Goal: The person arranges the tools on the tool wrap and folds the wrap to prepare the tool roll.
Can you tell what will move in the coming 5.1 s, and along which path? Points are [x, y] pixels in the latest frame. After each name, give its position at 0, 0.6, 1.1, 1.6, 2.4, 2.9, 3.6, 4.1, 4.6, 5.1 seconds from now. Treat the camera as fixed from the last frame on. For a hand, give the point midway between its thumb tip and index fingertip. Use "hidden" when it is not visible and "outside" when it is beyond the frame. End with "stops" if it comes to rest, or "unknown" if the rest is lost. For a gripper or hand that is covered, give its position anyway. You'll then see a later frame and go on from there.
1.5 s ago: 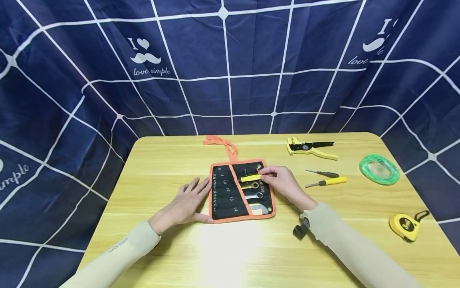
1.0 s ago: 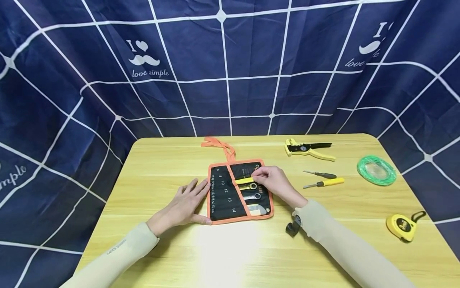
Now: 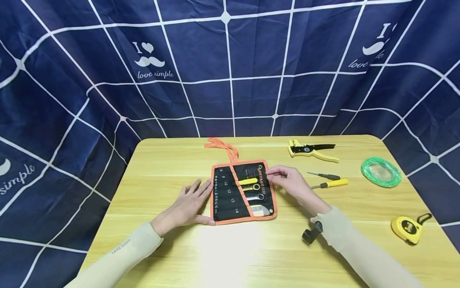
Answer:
yellow-handled screwdriver: [333, 184] [333, 184] [333, 184] [332, 183] [331, 186] [321, 182] [290, 172] [273, 170] [264, 173] [254, 172]
right hand: [274, 176] [310, 172] [338, 174] [350, 182] [350, 187] [344, 183] [314, 169] [295, 169] [284, 170] [275, 171]

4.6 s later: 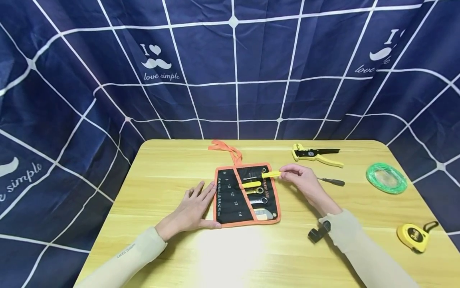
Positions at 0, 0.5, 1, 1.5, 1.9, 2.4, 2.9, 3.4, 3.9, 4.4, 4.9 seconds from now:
yellow-handled screwdriver: [269, 175] [259, 175] [253, 175] [248, 178] stops
right hand: [288, 173] [279, 174] [271, 173] [264, 175] [263, 175] [262, 175] [262, 177] [261, 175] [263, 174] [284, 169] [316, 169]

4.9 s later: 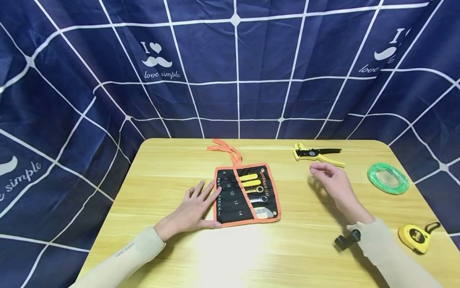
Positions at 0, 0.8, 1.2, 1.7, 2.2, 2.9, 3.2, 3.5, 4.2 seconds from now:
small black screwdriver: [331, 181] [330, 181] [329, 180] [320, 173] [296, 168] [271, 168] [261, 169] [255, 170] [244, 171]
right hand: [318, 169] [345, 180] [345, 184] [336, 174] [311, 168] [287, 168] [278, 168] [271, 168] [258, 169]

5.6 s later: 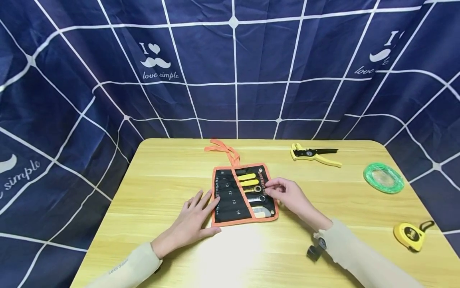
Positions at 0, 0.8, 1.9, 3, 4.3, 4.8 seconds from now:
left hand: [226, 214] [226, 222] [228, 207] [231, 209] [231, 194] [235, 191]
right hand: [272, 189] [278, 220] [275, 207] [266, 208] [279, 197] [280, 190]

